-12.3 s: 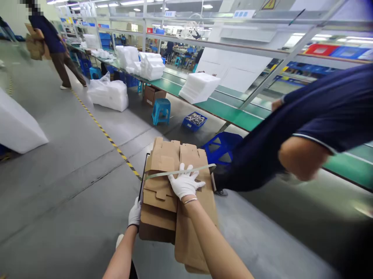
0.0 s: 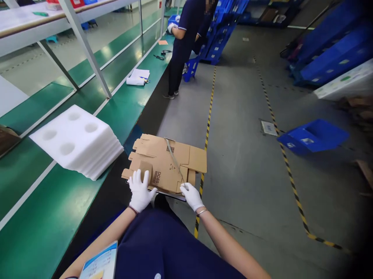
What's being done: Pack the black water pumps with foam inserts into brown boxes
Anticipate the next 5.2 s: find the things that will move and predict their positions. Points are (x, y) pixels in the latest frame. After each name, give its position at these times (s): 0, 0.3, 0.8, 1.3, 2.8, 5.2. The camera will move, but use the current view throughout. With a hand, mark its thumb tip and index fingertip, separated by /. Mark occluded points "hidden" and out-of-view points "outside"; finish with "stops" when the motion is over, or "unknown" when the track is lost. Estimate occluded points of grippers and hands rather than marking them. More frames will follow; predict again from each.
small folded cardboard piece: (146, 170) (160, 169) (83, 172) outside hidden hidden
left hand: (154, 187)/(147, 171) (153, 186)/(156, 168) unknown

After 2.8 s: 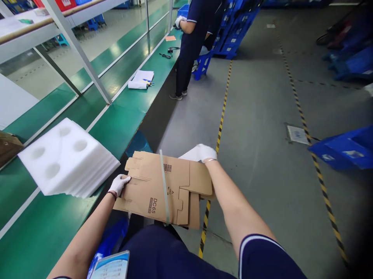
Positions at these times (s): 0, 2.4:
right hand: (199, 148)/(198, 150) (183, 202)/(185, 196)

